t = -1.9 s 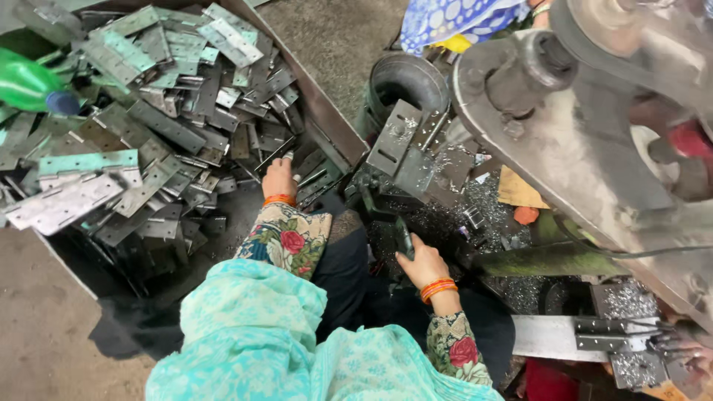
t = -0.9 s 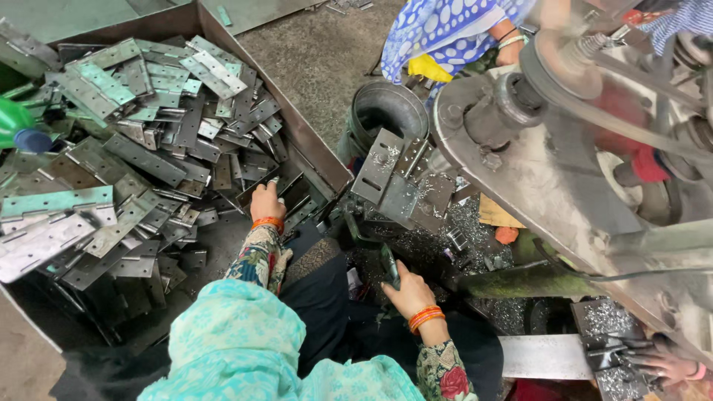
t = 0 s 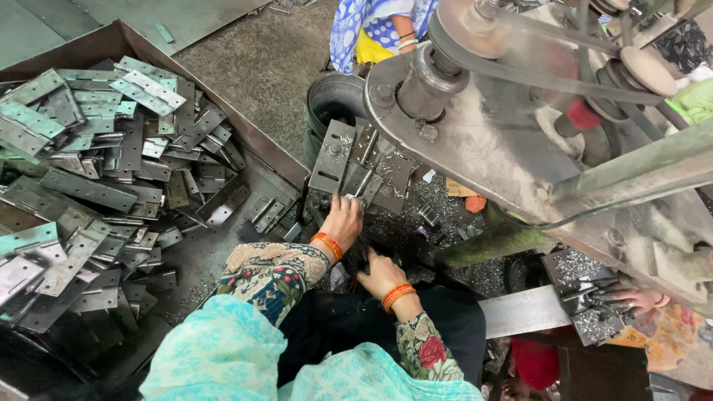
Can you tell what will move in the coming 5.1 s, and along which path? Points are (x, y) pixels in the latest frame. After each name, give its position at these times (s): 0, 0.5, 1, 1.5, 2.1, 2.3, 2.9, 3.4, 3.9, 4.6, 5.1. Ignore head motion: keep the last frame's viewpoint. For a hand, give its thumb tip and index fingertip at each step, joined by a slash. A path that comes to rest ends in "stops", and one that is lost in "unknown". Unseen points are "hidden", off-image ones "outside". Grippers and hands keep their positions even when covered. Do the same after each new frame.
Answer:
black drill press lever handle: (363, 258) (360, 263) (365, 259) (365, 268) (362, 276) (367, 265) (363, 263) (364, 255) (384, 279) (369, 249) (360, 271)
steel hinge: (361, 186) (366, 156) (366, 149) (366, 161) (370, 158) (371, 152) (361, 153) (359, 182) (384, 202) (362, 178) (363, 165)
left hand: (355, 217)/(354, 200) (357, 206)/(354, 197) (358, 198)/(351, 191) (358, 191)/(355, 186) (363, 190)/(358, 184) (366, 181)/(359, 176) (355, 188)/(351, 181) (351, 216)/(349, 203) (364, 190)/(360, 182) (356, 213)/(352, 198) (356, 201)/(351, 191)
right hand: (358, 274)/(371, 244) (354, 285)/(369, 252) (360, 278)/(372, 254) (359, 285)/(372, 255) (354, 290)/(370, 260) (364, 283)/(374, 258) (358, 279)/(368, 259) (358, 269)/(370, 250) (399, 217)/(405, 205) (365, 260)/(379, 230) (353, 292)/(369, 259)

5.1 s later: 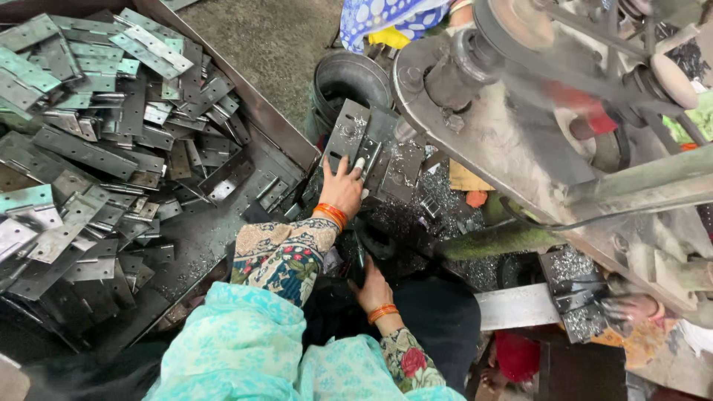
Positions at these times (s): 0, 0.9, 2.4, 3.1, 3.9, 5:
black drill press lever handle: (359, 267) (360, 267) (368, 256) (362, 252) (362, 256) (356, 275)
steel hinge: (227, 178) (227, 178) (227, 178) (242, 180) (372, 149) (371, 159)
left hand: (362, 197)/(357, 186) (359, 184)/(357, 179) (330, 168)/(324, 155) (245, 171)/(228, 152) (353, 197)/(360, 191) (358, 188)/(356, 183)
right hand: (350, 287)/(368, 256) (354, 278)/(366, 251) (362, 275)/(372, 256) (356, 272)/(368, 251) (358, 272)/(371, 248) (348, 288)/(365, 261)

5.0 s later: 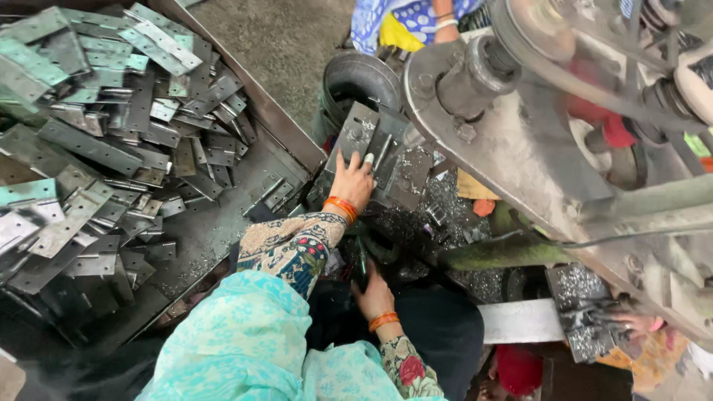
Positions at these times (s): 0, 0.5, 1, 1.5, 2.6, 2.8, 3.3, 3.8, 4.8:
black drill press lever handle: (361, 270) (365, 249) (361, 263) (353, 275) (378, 243) (382, 270) (382, 270) (368, 260) (366, 263)
steel hinge: (382, 153) (380, 151) (383, 144) (386, 139) (378, 183) (391, 198) (378, 176) (377, 163) (381, 164)
left hand: (367, 182)/(365, 177) (368, 176)/(367, 172) (373, 178)/(368, 167) (372, 167)/(367, 157) (366, 202)/(370, 192) (372, 183)/(360, 175) (368, 188)/(366, 168) (373, 198)/(366, 182) (376, 196)/(368, 181)
right hand: (352, 282)/(370, 256) (362, 268)/(373, 249) (352, 277)/(371, 249) (343, 288)/(362, 261) (370, 251)/(384, 230) (399, 221)/(417, 202) (380, 215)/(382, 197) (359, 277)/(377, 245) (359, 278)/(374, 249)

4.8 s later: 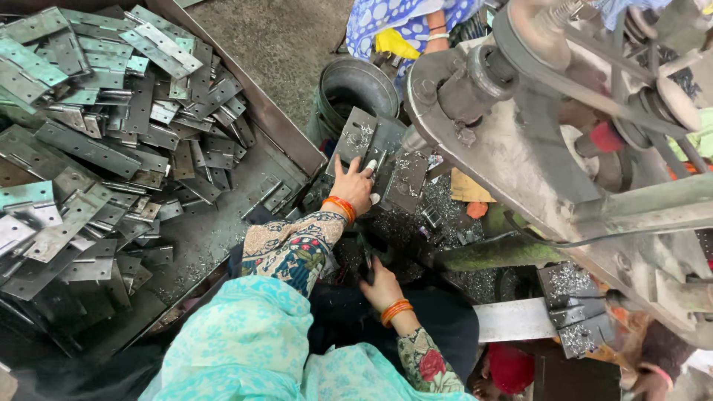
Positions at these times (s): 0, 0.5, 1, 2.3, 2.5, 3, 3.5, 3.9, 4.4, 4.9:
steel hinge: (380, 167) (379, 165) (379, 164) (377, 162) (378, 168) (375, 161) (376, 163) (378, 171) (382, 156) (379, 151)
left hand: (376, 198)/(367, 184) (376, 200)/(368, 187) (375, 202)/(367, 189) (371, 202)/(365, 188) (371, 203)/(365, 188) (374, 202)/(366, 188) (370, 202)/(365, 187) (363, 197)/(362, 190) (366, 184)/(365, 179) (372, 176)/(371, 170)
right hand: (361, 280)/(375, 250) (358, 283)/(372, 254) (366, 276)/(375, 252) (363, 275)/(373, 249) (349, 287)/(364, 259) (355, 284)/(369, 257) (363, 274)/(372, 251) (351, 288)/(367, 262) (349, 288)/(366, 262) (357, 284)/(372, 255)

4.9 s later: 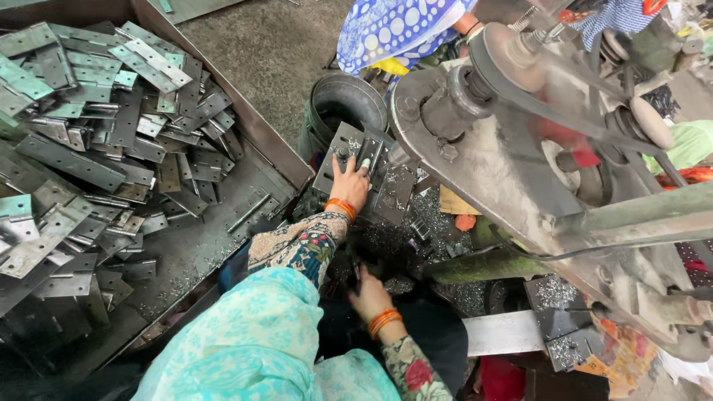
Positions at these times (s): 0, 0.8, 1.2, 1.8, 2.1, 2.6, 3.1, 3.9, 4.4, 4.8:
black drill press lever handle: (355, 274) (359, 261) (353, 278) (366, 252) (365, 252) (361, 252) (364, 249) (357, 259) (358, 263) (350, 273)
steel hinge: (253, 213) (253, 213) (253, 213) (258, 207) (255, 201) (288, 156) (372, 186) (373, 156) stops
left hand: (366, 183)/(365, 177) (365, 182)/(359, 176) (357, 179)/(353, 167) (249, 219)/(247, 201) (252, 213)/(241, 195) (291, 167)/(279, 144) (350, 222)/(348, 205) (350, 200)/(352, 193) (354, 197)/(351, 190) (358, 187)/(354, 179)
right hand: (349, 289)/(364, 260) (354, 279)/(364, 255) (345, 291)/(362, 266) (360, 267)/(370, 247) (358, 268)/(368, 247) (356, 265)/(366, 245) (357, 263)/(364, 244) (351, 277)/(365, 251) (350, 275)/(363, 251) (340, 287)/(358, 262)

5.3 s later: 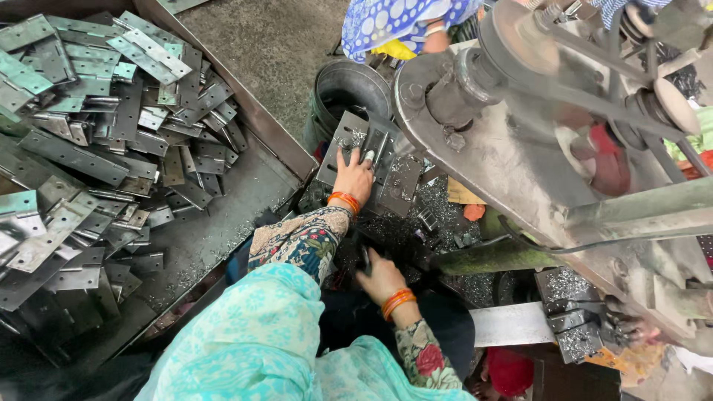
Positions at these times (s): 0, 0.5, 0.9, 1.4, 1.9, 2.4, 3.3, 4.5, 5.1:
black drill press lever handle: (364, 260) (366, 254) (359, 274) (359, 271) (366, 252) (369, 252) (381, 277) (357, 272) (356, 274)
steel hinge: (379, 150) (380, 146) (382, 142) (378, 142) (372, 178) (372, 183) (368, 189) (372, 169) (375, 155)
left hand: (368, 177)/(368, 171) (366, 183)/(363, 173) (372, 172)/(369, 162) (368, 174)/(366, 162) (359, 213)/(355, 201) (356, 207)/(353, 200) (352, 181)/(349, 163) (363, 200)/(360, 187) (361, 186)/(359, 179)
right hand: (358, 274)/(370, 250) (361, 270)/(371, 251) (351, 288)/(365, 265) (352, 281)/(367, 256) (360, 265)/(368, 250) (362, 265)/(370, 246) (384, 221)/(390, 198) (347, 289)/(369, 259) (345, 291)/(363, 267)

